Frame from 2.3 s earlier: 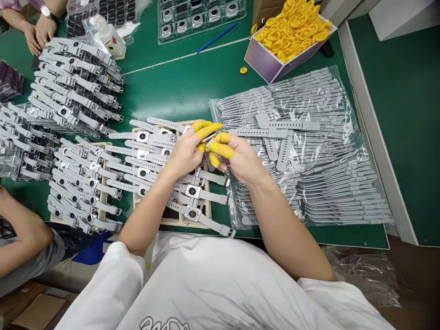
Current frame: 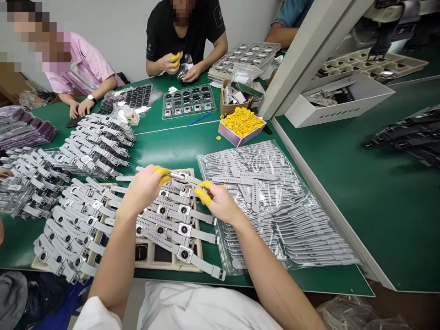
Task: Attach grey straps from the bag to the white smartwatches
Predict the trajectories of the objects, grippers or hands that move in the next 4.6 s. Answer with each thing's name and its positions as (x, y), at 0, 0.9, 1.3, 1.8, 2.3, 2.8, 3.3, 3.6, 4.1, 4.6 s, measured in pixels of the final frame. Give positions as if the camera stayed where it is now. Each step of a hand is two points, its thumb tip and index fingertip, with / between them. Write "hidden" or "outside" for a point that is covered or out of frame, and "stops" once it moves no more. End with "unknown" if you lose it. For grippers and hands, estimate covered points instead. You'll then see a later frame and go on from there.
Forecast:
white smartwatch with grey straps: (179, 176) (162, 257) stops
white smartwatch body: (141, 252) (141, 252) (141, 252) (140, 254) (129, 236) (182, 174) (191, 181) (193, 182) stops
grey watch strap: (232, 180) (232, 180) (232, 180) (229, 180) (239, 177) (228, 177) (195, 192) (198, 195) (200, 193) (202, 192)
left hand: (165, 178)/(172, 173) (144, 251)/(149, 254) (127, 255)/(133, 250) (133, 262)/(131, 266) (118, 246)/(127, 233) (189, 172)/(184, 172) (187, 190)/(197, 174) (188, 191)/(201, 177) (190, 187)/(200, 175) (191, 186)/(201, 176)
right hand: (195, 191)/(194, 192) (232, 183)/(239, 175) (232, 182)/(240, 177) (230, 186)/(235, 174) (230, 175)/(232, 173) (217, 176)/(224, 174) (190, 193)/(193, 196) (193, 191)/(195, 197) (197, 187)/(199, 195) (198, 185)/(202, 194)

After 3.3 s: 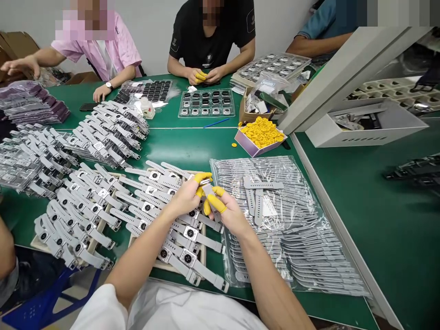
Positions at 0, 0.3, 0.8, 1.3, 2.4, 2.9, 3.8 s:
left hand: (199, 191)/(211, 177) (200, 193)/(216, 181) (202, 189)/(215, 178) (205, 189)/(216, 180) (204, 193)/(212, 188) (202, 195)/(212, 186) (202, 190)/(212, 185)
right hand: (206, 196)/(206, 199) (209, 194)/(208, 201) (213, 191)/(213, 199) (215, 189)/(216, 198) (214, 188)/(213, 197) (211, 190)/(211, 198) (208, 191)/(209, 199)

